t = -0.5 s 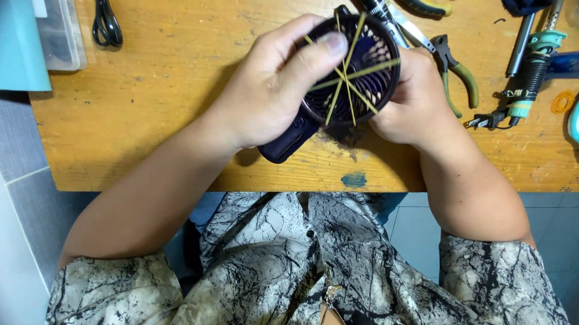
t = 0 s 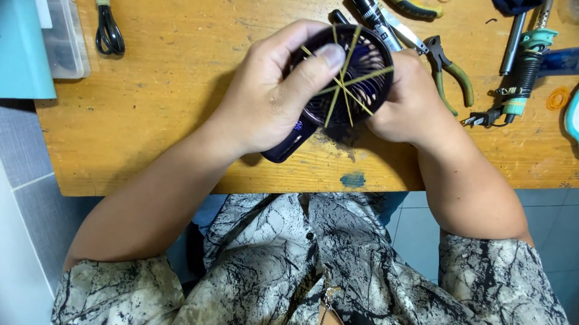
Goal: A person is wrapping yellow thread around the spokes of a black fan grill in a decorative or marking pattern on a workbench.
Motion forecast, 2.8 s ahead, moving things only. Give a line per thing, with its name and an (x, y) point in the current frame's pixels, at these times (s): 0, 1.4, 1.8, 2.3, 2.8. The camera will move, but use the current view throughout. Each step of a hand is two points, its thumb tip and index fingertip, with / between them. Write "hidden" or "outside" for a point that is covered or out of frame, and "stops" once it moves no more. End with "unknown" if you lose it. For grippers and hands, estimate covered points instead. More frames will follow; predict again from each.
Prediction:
dark handheld fan: (335, 86) (329, 73) (338, 96) (312, 60) (302, 45)
yellow rubber band: (342, 84) (334, 71) (344, 102) (316, 51) (314, 57)
left hand: (338, 53)/(353, 44) (327, 36)/(342, 26) (341, 67)/(348, 53) (303, 12)/(320, 9) (290, 1)/(303, 9)
right hand: (340, 88)/(357, 100) (341, 84)/(352, 98) (342, 82)/(339, 62) (345, 97)/(338, 99) (343, 113)/(345, 118)

